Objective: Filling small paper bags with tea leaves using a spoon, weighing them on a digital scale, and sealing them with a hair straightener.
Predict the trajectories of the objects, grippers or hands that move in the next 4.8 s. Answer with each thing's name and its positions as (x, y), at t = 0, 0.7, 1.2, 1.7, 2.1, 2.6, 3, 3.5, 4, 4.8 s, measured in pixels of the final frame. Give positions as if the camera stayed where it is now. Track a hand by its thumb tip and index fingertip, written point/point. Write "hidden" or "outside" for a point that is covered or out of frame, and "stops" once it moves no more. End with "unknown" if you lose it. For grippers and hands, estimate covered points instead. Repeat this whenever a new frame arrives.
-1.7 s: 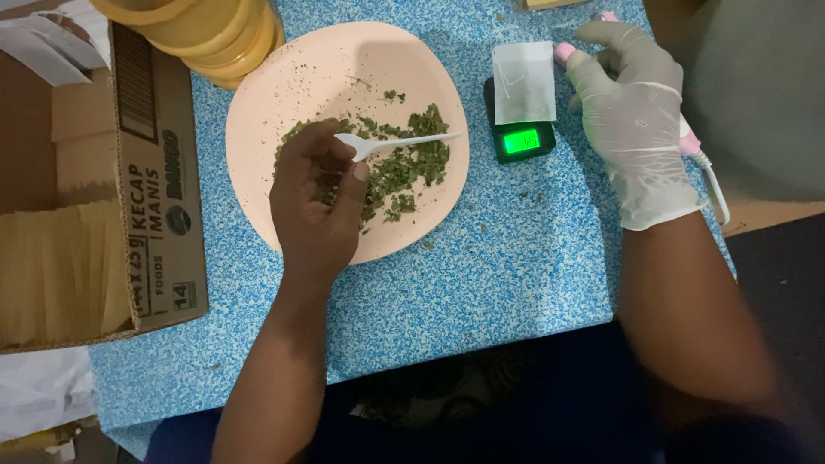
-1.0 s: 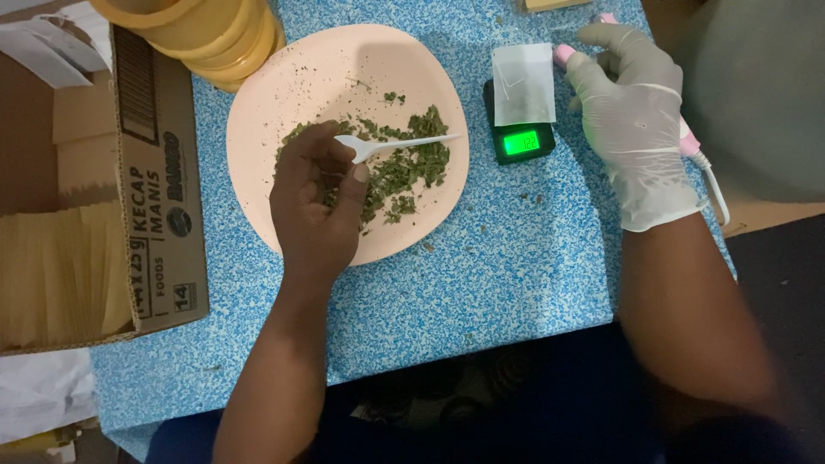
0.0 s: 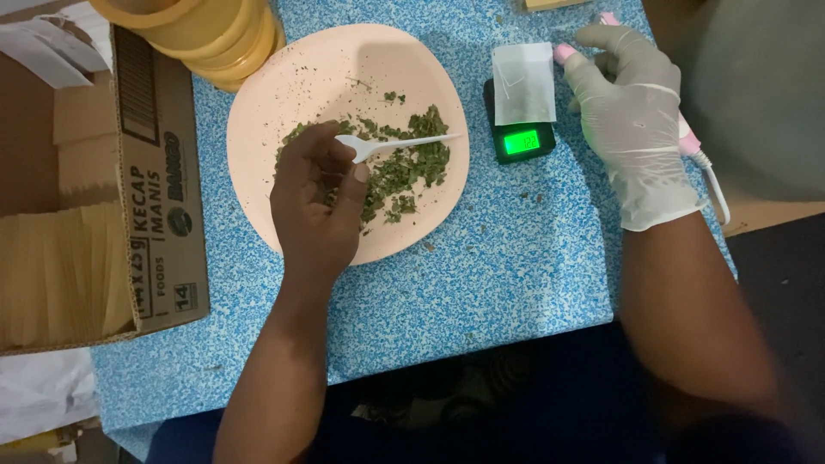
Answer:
white paper tea bag: (523, 84) (523, 84) (523, 84) (523, 84) (523, 84) (525, 78) (483, 59) (283, 132) (258, 128) (230, 136)
white plastic spoon: (387, 144) (387, 144) (387, 144) (387, 144) (387, 144) (387, 144) (387, 144) (387, 144) (387, 144) (386, 122)
left hand: (362, 167)/(337, 132) (361, 168)/(341, 131) (360, 167)/(339, 130) (360, 167)/(339, 131) (360, 168)/(339, 130) (357, 166)/(337, 131) (321, 153)/(302, 120) (258, 143)/(269, 103) (235, 134)/(246, 131) (207, 140)/(217, 131)
right hand: (564, 52)/(572, 41) (563, 55)/(565, 47) (561, 67)/(557, 51) (556, 69)/(553, 51) (556, 69)/(553, 51) (573, 59)/(564, 27) (530, 59)/(529, 10) (325, 125)/(305, 80) (369, 125)/(358, 113) (393, 112)/(401, 122)

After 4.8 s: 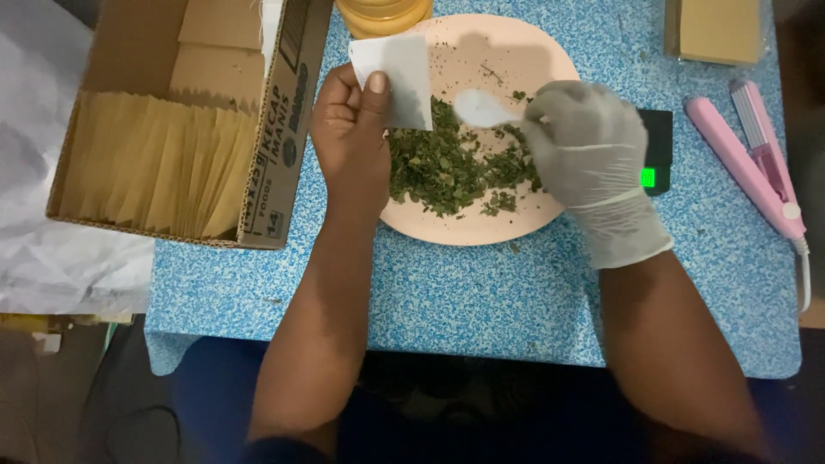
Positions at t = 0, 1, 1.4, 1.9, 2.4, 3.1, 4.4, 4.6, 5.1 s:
white paper tea bag: (394, 82) (398, 85) (397, 86) (399, 88) (398, 87) (400, 89) (406, 93) (406, 93) (416, 98)
white plastic spoon: (505, 116) (522, 127) (497, 142) (524, 146) (505, 150) (505, 150) (498, 151) (499, 148) (507, 132)
left hand: (376, 79)/(380, 74) (378, 81)/(381, 67) (377, 80)/(381, 70) (379, 79)/(383, 73) (378, 79)/(385, 69) (379, 81)/(386, 74) (384, 82)/(391, 78) (384, 82)/(391, 79) (396, 87)/(404, 89)
right hand: (527, 108)/(529, 120) (542, 118)/(535, 130) (520, 135)/(515, 140) (545, 135)/(537, 152) (529, 145)/(522, 148) (528, 145)/(520, 147) (522, 146)/(513, 148) (523, 146)/(514, 146) (534, 137)/(526, 134)

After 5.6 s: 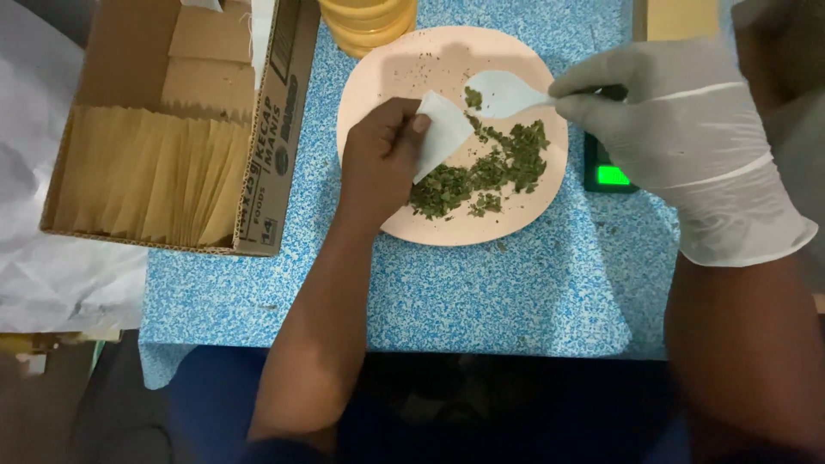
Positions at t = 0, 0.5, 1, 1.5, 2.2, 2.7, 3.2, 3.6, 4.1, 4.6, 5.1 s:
white paper tea bag: (440, 131) (450, 144) (443, 128) (417, 109) (417, 108) (417, 111) (416, 110) (430, 125) (449, 140) (435, 116) (422, 110)
white plastic spoon: (530, 98) (516, 107) (482, 96) (527, 77) (535, 178) (508, 175) (507, 168) (536, 120) (510, 105) (528, 75) (477, 171)
left hand: (421, 118)/(434, 121) (432, 125)/(432, 143) (419, 117)/(431, 115) (392, 99)/(404, 89) (392, 99)/(405, 90) (391, 100)/(405, 93) (390, 100)/(402, 93) (404, 111)/(421, 107) (428, 123)/(441, 124) (410, 108)/(420, 100) (400, 104)/(406, 103)
right hand: (559, 91)/(558, 94) (546, 96)/(540, 100) (578, 98)/(550, 120) (557, 72)/(556, 70) (598, 152)/(611, 175) (531, 158)/(556, 203) (536, 153)/(530, 176) (563, 123)/(557, 117) (550, 96)/(537, 100) (570, 82)/(557, 94) (495, 150)/(495, 137)

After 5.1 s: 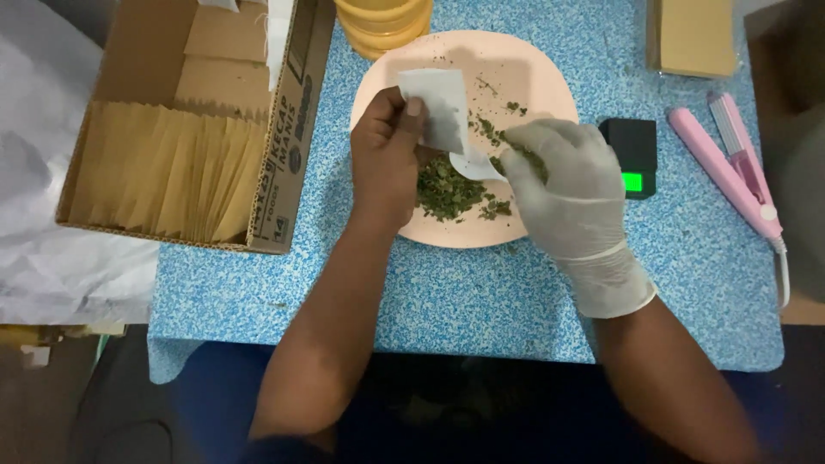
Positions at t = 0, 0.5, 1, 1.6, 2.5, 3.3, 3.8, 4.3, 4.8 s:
white paper tea bag: (437, 110) (468, 110) (468, 117) (489, 107) (487, 108) (481, 109) (468, 121) (459, 121) (453, 116)
left hand: (415, 103)/(421, 102) (470, 128)/(467, 85) (470, 129)/(463, 103) (438, 110)/(452, 102) (446, 111)/(446, 103) (442, 133)/(437, 102) (458, 124)/(450, 103) (445, 119)/(442, 106) (444, 117)/(438, 110)
right hand: (509, 151)/(509, 137) (496, 124)/(496, 110) (493, 129)/(495, 112) (506, 122)/(507, 112) (500, 124)/(500, 117) (493, 124)/(491, 117) (486, 136)/(482, 119) (576, 100)/(566, 75) (655, 126)/(645, 104)

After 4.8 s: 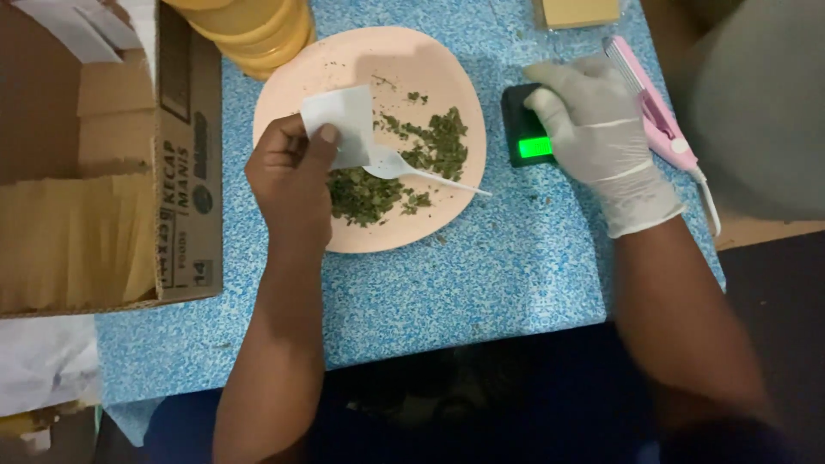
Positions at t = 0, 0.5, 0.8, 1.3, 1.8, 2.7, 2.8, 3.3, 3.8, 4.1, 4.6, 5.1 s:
white paper tea bag: (339, 126) (343, 129) (344, 130) (342, 130) (344, 130) (351, 131) (348, 129) (348, 129) (478, 77) (546, 80) (541, 92) (541, 98)
right hand: (540, 92)/(531, 72) (540, 94)/(528, 72) (541, 95)/(528, 74) (537, 94)/(529, 72) (633, 58)/(633, 15) (465, 118)/(449, 90) (419, 141)/(412, 91) (379, 140)/(378, 79) (493, 98)/(509, 27) (557, 92)/(575, 27) (553, 103)/(569, 37) (611, 65)/(613, 35)

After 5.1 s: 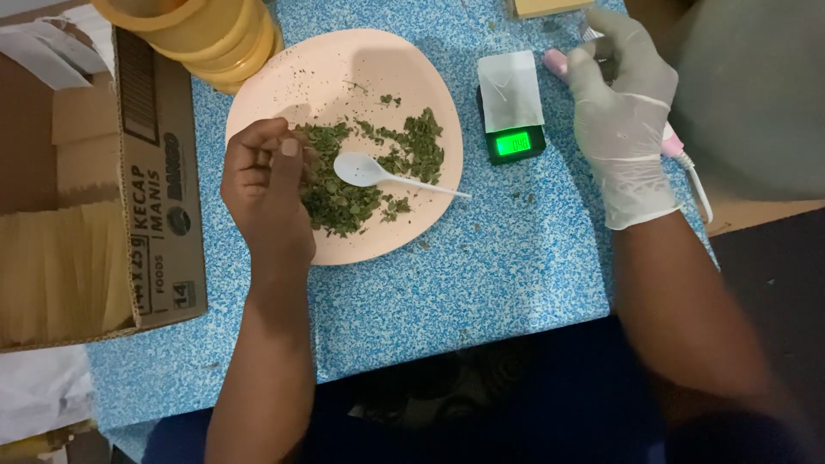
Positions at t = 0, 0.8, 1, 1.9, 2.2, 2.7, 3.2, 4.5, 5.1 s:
white paper tea bag: (511, 92) (511, 92) (511, 92) (511, 92) (511, 92) (511, 92) (508, 91) (421, 87) (404, 86)
left hand: (288, 140)/(282, 129) (301, 147)/(291, 135) (300, 148)/(291, 136) (303, 149)/(296, 135) (301, 148)/(296, 135) (302, 148)/(297, 135) (300, 148)/(295, 137) (417, 125)/(392, 86) (403, 122)/(381, 83)
right hand: (581, 51)/(580, 20) (592, 46)/(591, 14) (592, 47)/(590, 14) (590, 48)/(588, 16) (589, 48)/(587, 15) (549, 71)/(550, 52) (538, 80)/(539, 55) (539, 76)/(529, 39) (526, 90)/(510, 68)

